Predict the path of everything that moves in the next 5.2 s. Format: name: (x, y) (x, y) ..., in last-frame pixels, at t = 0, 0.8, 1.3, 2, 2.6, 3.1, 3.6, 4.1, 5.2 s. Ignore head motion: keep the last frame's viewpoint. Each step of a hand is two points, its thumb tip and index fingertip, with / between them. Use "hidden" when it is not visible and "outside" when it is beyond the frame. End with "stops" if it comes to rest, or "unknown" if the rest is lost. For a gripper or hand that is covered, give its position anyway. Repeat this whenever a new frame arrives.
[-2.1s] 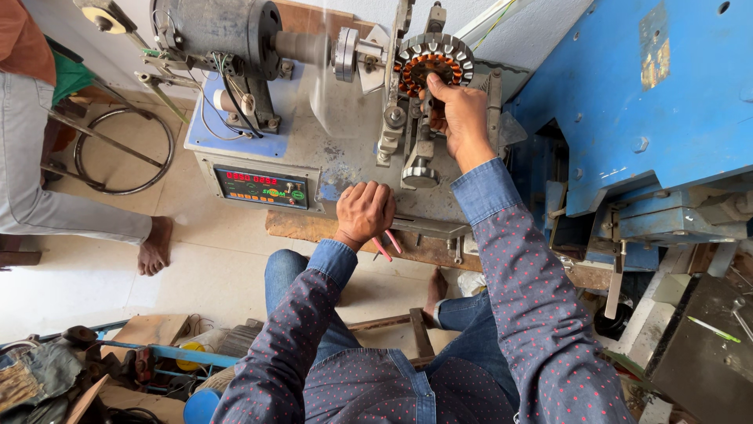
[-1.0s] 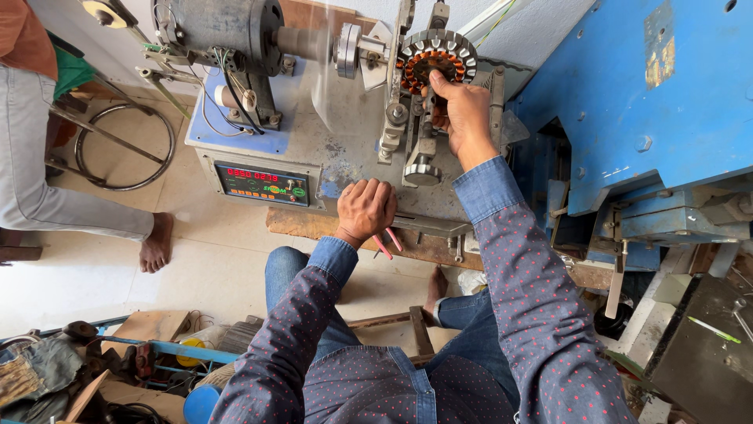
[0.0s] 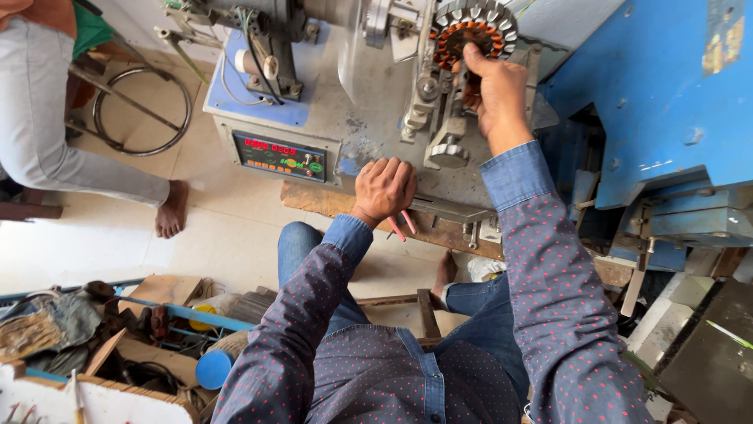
round stator with copper windings: (473, 35) (480, 32) (480, 34) (481, 34) (482, 35) (474, 39) (474, 41) (475, 43) (480, 55)
bent metal winding flyer arm: (353, 14) hidden hidden hidden hidden (353, 19) (356, 10) (362, 24) (366, 27)
left hand: (412, 171)/(407, 174) (417, 170)/(408, 174) (416, 170)/(407, 175) (416, 171)/(407, 177) (415, 173)/(408, 175) (374, 59)/(373, 9) (373, 76)/(367, 54) outside outside
right hand: (468, 47)/(463, 61) (482, 40)/(478, 45) (480, 42)/(476, 46) (480, 43)/(477, 48) (479, 46)/(478, 51) (469, 49)/(464, 65) (471, 51)/(464, 72) (483, 96)/(489, 121) (454, 14)/(459, 10)

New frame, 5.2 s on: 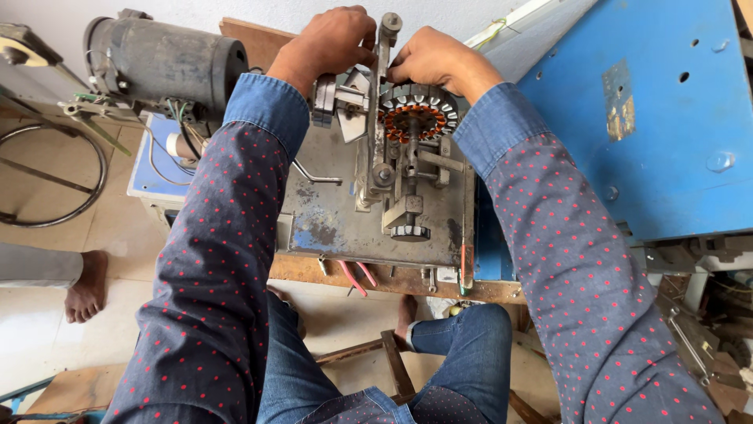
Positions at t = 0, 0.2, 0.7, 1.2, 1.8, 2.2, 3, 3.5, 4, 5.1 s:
round stator with copper windings: (416, 114) (413, 114) (409, 114) (408, 113) (408, 112) (404, 112) (391, 101) (397, 101) stops
long metal lever: (468, 203) (468, 203) (468, 203) (468, 203) (468, 203) (468, 203) (481, 201) (480, 193) (480, 189) (475, 186)
left hand: (376, 60)/(372, 42) (372, 55)/(372, 42) (371, 55)/(362, 35) (388, 38)/(374, 31) (437, 81)/(400, 72) (424, 84)/(370, 88) (418, 69)/(367, 63) (423, 70)/(374, 68) (425, 69)/(379, 70) (413, 69)/(372, 66)
right hand: (389, 81)/(393, 76) (389, 83)/(394, 77) (387, 82)/(400, 76) (390, 82)/(397, 74) (389, 68)/(402, 73) (431, 37)/(431, 27) (448, 258)/(453, 256) (457, 253)/(457, 253) (466, 250)/(458, 242) (467, 252)/(457, 243)

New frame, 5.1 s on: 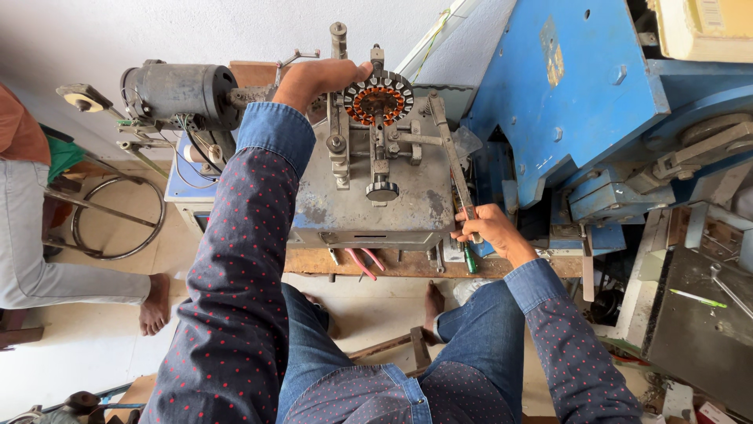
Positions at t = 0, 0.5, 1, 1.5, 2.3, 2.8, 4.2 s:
long metal lever: (453, 160) (452, 160) (450, 160) (447, 159) (422, 137) stops
right hand: (464, 227)/(457, 222) (462, 229)/(457, 223) (458, 230)/(456, 224) (453, 231)/(455, 229) (423, 150)/(429, 136) (401, 78)/(374, 102) (398, 83)/(373, 104)

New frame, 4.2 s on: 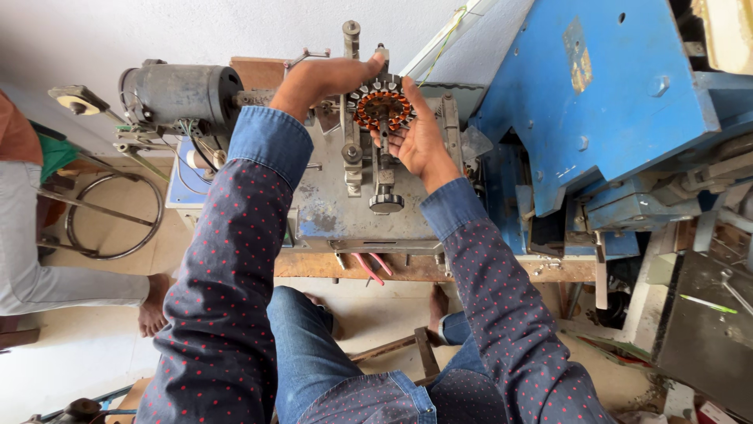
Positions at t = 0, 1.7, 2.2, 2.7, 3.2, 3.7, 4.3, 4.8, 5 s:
round stator with copper windings: (382, 105) (386, 106) (389, 104) (386, 108) (384, 104) (385, 104) (384, 105) (393, 101) (397, 100)
bent metal winding flyer arm: (284, 85) hidden hidden hidden (280, 104) stops
left hand: (384, 57)/(361, 71) (384, 68)/(358, 82) (366, 92)/(358, 101) unknown
right hand: (412, 85)/(383, 105) (431, 98)/(388, 90) (433, 100)/(378, 102) (430, 97)/(376, 94) (427, 106)/(375, 101) (428, 107)/(373, 103) (427, 105)/(371, 100) (433, 105)/(389, 108) (436, 105)/(394, 105)

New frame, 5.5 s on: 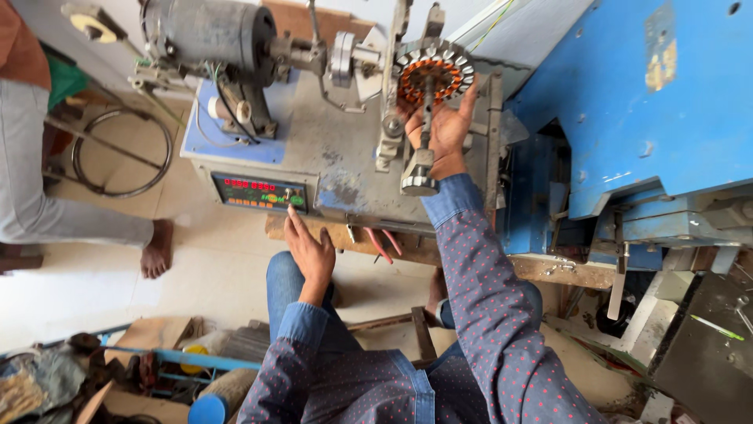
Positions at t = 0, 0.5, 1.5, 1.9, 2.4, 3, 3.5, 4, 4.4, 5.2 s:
left hand: (325, 227)/(286, 202) (354, 208)/(349, 209) (374, 186)/(365, 198) stops

